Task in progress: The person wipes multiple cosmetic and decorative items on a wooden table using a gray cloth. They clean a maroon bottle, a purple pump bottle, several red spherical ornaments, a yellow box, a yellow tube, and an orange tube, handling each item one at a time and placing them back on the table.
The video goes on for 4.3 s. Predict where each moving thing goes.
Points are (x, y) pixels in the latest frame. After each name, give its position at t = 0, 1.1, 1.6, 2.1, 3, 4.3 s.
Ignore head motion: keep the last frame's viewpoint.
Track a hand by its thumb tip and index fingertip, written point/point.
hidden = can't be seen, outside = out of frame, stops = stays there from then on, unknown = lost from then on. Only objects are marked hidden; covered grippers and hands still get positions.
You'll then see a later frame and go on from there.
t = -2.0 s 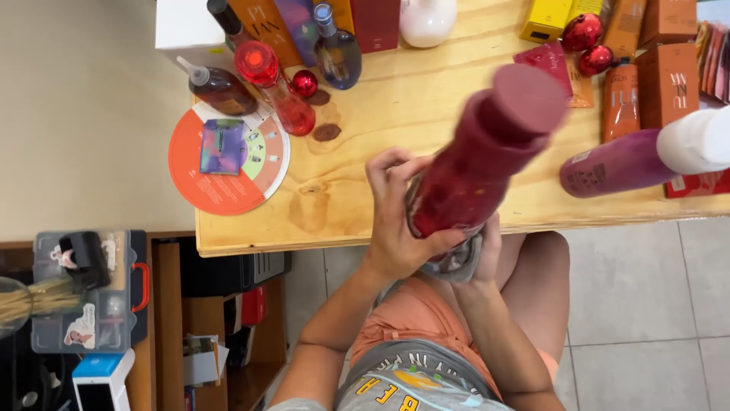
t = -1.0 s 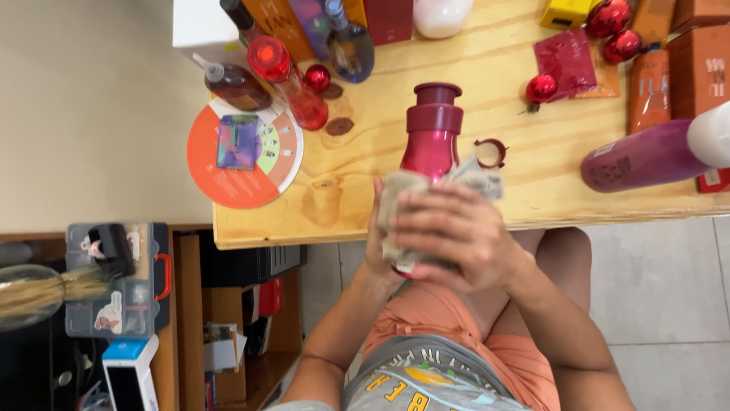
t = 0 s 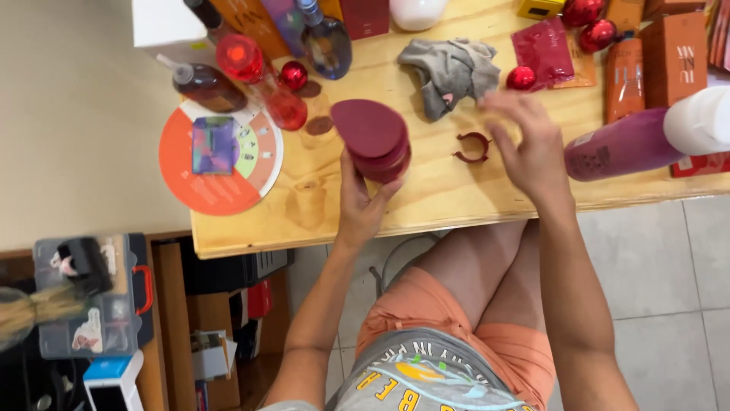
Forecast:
maroon pump bottle: (374, 146) (416, 132) (424, 132) (246, 162) (209, 125) (209, 125)
gray cloth: (449, 73) (449, 73) (449, 73) (449, 73) (449, 73) (456, 53)
maroon pump lock clip: (472, 147) (462, 132) (440, 133) hidden hidden hidden
purple bottle with white pump: (644, 140) (644, 140) (644, 140) (644, 140) (644, 140) (415, 118)
left hand: (402, 181)/(354, 131) (428, 177)/(398, 98) (452, 176)/(406, 106) (262, 166)/(206, 169) (387, 201)/(372, 184) (388, 105)/(434, 100)
right hand: (489, 124)/(482, 106) (476, 142)/(483, 108) (435, 140)/(472, 85) (535, 209)/(548, 177) (606, 214)/(611, 208) (460, 74)/(456, 33)

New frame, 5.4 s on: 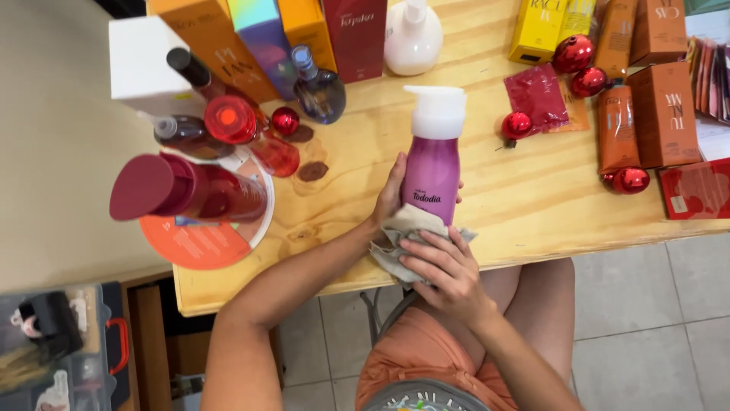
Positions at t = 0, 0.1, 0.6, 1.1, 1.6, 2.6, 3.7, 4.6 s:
gray cloth: (408, 242) (417, 237) (528, 197) (443, 189) (450, 178) (442, 247) (429, 182) (488, 221)
purple bottle with white pump: (432, 166) (428, 163) (436, 180) (446, 182) (431, 177) (435, 184) (439, 202) (448, 189)
left hand: (400, 150)/(453, 171) (398, 151)/(448, 163) (423, 177)/(447, 158) (415, 158)/(443, 148) (407, 138)/(445, 160) (410, 172)/(445, 153) (454, 225)/(425, 176) (459, 224)/(412, 167)
right hand: (403, 272)/(400, 256) (414, 262)/(414, 241) (536, 199)/(556, 185) (412, 215)/(426, 185) (451, 170)/(459, 146) (411, 264)/(463, 226) (420, 224)/(429, 178) (453, 208)/(489, 172)

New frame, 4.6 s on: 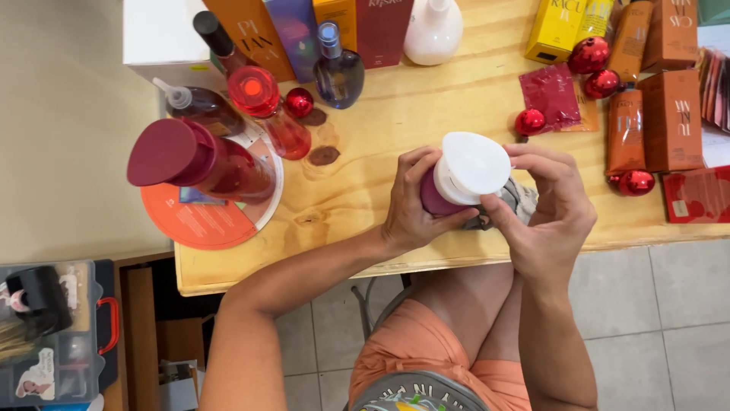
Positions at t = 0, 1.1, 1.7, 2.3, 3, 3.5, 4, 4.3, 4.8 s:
gray cloth: (511, 205) (496, 210) (456, 187) (486, 207) (512, 129) (519, 145) (504, 212) (521, 178) (487, 158)
purple bottle with white pump: (459, 179) (472, 176) (465, 148) (464, 163) (472, 178) (463, 175) (464, 161) (464, 169) (452, 163)
left hand: (475, 211)/(433, 151) (481, 210)/(457, 137) (447, 177)/(439, 139) (468, 205)/(447, 141) (471, 217)/(459, 151) (467, 216)/(455, 152) (459, 212)/(458, 148) (452, 191)/(464, 141) (433, 160)/(455, 125)
right hand: (477, 191)/(515, 157) (473, 208)/(500, 185) (450, 210)/(457, 150) (485, 218)/(505, 166) (538, 122)/(480, 117) (540, 137)/(522, 110) (521, 214)/(542, 189) (541, 172)/(547, 149) (500, 131)/(501, 107)

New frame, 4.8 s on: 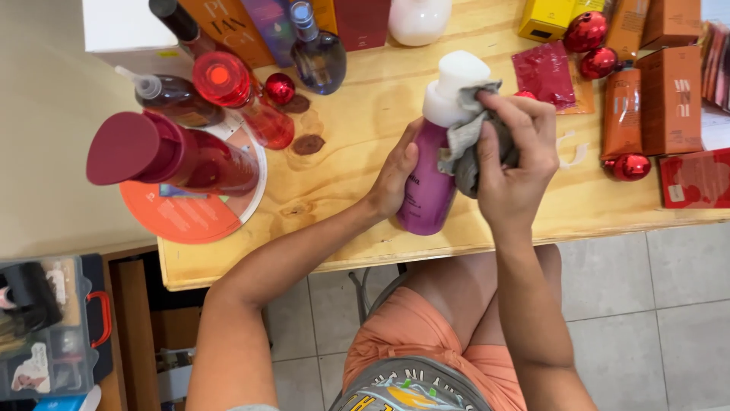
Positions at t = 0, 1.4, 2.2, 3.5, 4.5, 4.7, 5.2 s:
gray cloth: (473, 146) (451, 176) (429, 177) (431, 214) (470, 133) (431, 134) (477, 161)
purple bottle with white pump: (439, 151) (429, 138) (425, 120) (415, 136) (419, 150) (420, 154) (433, 176)
left hand: (419, 148)/(442, 110) (400, 128)/(429, 104) (378, 118)/(434, 121) (383, 109)/(445, 131) (393, 112)/(447, 122) (395, 121)/(433, 111) (420, 155)/(454, 138)
right hand: (487, 116)/(487, 91) (451, 170)/(450, 167) (401, 186)/(398, 186) (427, 222)/(429, 219) (478, 114)/(484, 114) (453, 114)/(457, 109) (456, 119)/(456, 108)

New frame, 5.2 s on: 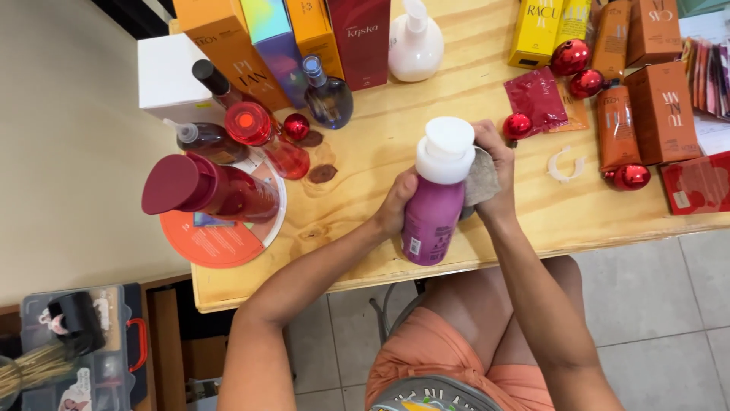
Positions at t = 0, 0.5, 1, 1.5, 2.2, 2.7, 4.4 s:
gray cloth: (480, 179) (478, 189) (467, 197) (477, 197) stops
purple bottle with white pump: (437, 194) (434, 187) (421, 179) (428, 164) (419, 154) (415, 161) (457, 107)
white pump lock clip: (566, 164) (566, 164) (566, 164) (566, 164) (467, 208) (439, 197) hidden
left hand: (423, 175)/(455, 158) (415, 177)/(450, 157) (408, 208)/(409, 154) (413, 200)/(396, 137) (435, 183)/(400, 128) (451, 190)/(410, 139) (413, 205)/(382, 121)
right hand: (454, 141)/(453, 132) (473, 144)/(470, 135) (471, 163)/(467, 148) (564, 181)/(574, 165) (482, 230)/(484, 223) (457, 205)/(459, 201) (465, 120)/(521, 65)

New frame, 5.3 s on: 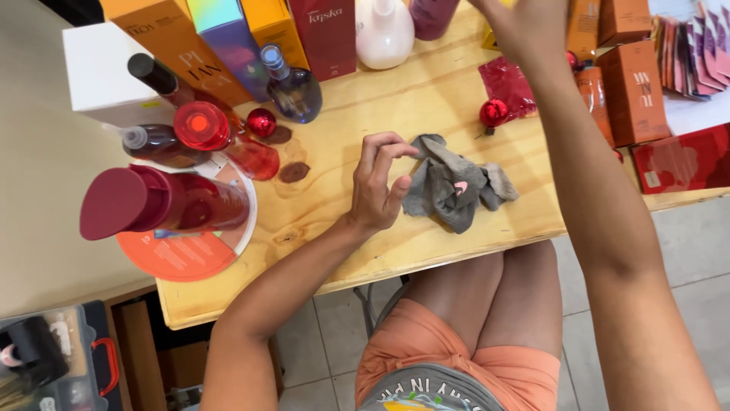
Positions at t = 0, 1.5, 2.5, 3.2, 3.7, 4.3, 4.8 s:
gray cloth: (456, 183) (409, 148) (415, 173) (406, 166) (416, 171) (413, 176) (412, 184)
purple bottle with white pump: (433, 14) outside stops
red ball ornament: (494, 113) (387, 135) (406, 155) (397, 136) (407, 140) (416, 141) (417, 142)
left hand: (406, 182)/(413, 149) (383, 127)/(389, 150) (410, 154)/(405, 157) (382, 130)/(389, 146) (390, 141)/(392, 147) (405, 156)/(406, 161) (408, 162)/(404, 161)
right hand: (502, 32)/(502, 15) (414, 139)/(414, 136) (424, 152)/(413, 135) (410, 160)/(406, 120) (416, 147)/(415, 121) (409, 153)/(410, 140) (438, 128)/(423, 144)

